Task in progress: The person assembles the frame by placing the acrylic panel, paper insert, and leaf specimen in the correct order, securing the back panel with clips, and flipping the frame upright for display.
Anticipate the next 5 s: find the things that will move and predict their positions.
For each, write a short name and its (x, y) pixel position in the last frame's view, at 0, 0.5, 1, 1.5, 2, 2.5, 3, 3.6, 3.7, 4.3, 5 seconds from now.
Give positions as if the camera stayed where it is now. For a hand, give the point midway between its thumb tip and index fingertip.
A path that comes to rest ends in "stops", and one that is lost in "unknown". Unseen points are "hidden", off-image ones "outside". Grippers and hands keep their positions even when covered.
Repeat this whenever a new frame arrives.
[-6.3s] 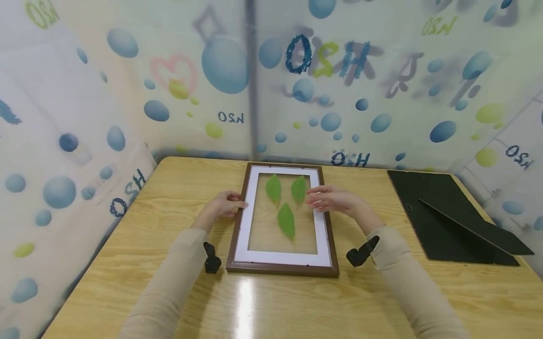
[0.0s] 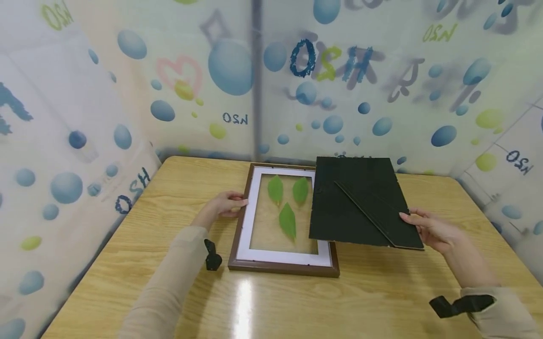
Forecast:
black back panel with stand: hidden (310, 209) (294, 211) (288, 211) stops

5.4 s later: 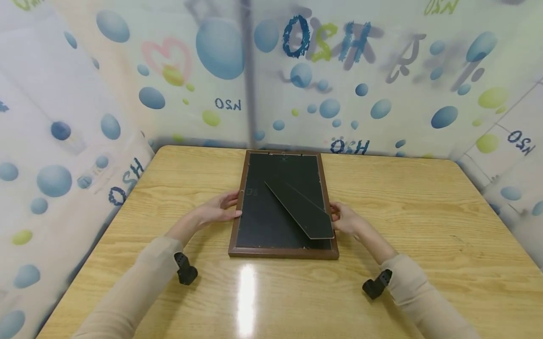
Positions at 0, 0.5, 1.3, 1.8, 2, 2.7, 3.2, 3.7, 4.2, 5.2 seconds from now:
left hand: (236, 202) (238, 202) (237, 203) (236, 205) (235, 205) (235, 206) (235, 206) (235, 208) (241, 221) (242, 223)
right hand: (323, 215) (322, 216) (327, 215) (325, 214) (326, 215) (323, 214) (320, 192) stops

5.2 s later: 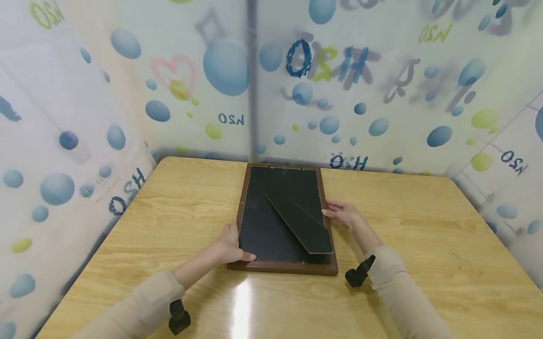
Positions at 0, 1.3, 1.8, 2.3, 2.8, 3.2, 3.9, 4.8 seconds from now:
left hand: (241, 236) (242, 177) (241, 177) (240, 177) (246, 180) stops
right hand: (320, 205) (319, 206) (319, 206) (319, 206) (319, 206) (319, 206) (313, 188) (297, 176)

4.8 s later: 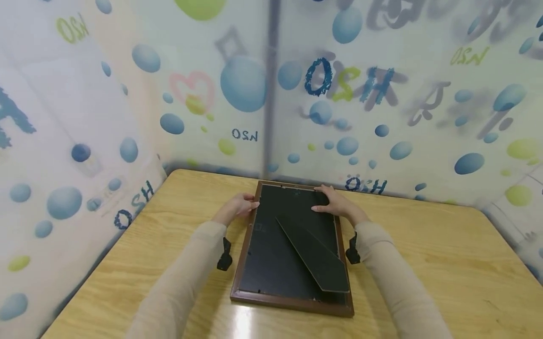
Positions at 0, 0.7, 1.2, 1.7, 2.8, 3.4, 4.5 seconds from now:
brown wooden picture frame: (294, 244) (294, 244) (294, 244) (294, 244) (294, 244) (294, 242) (305, 229)
black back panel with stand: (294, 242) (294, 242) (294, 242) (294, 242) (294, 242) (294, 241) (305, 228)
right hand: (310, 198) (308, 199) (290, 191) (278, 194) (286, 191) (336, 217) (348, 218)

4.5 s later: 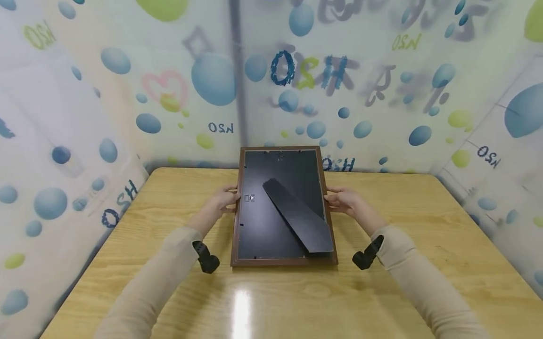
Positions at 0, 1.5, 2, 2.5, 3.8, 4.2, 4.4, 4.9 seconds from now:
brown wooden picture frame: (283, 205) (292, 154) (295, 152) (297, 153) (303, 166) stops
black back panel with stand: (283, 204) (292, 155) (295, 153) (297, 155) (303, 169) stops
left hand: (235, 190) (239, 151) (242, 149) (243, 151) (246, 169) stops
right hand: (321, 193) (334, 153) (337, 153) (331, 174) (321, 216) (337, 183) (343, 168) (340, 165)

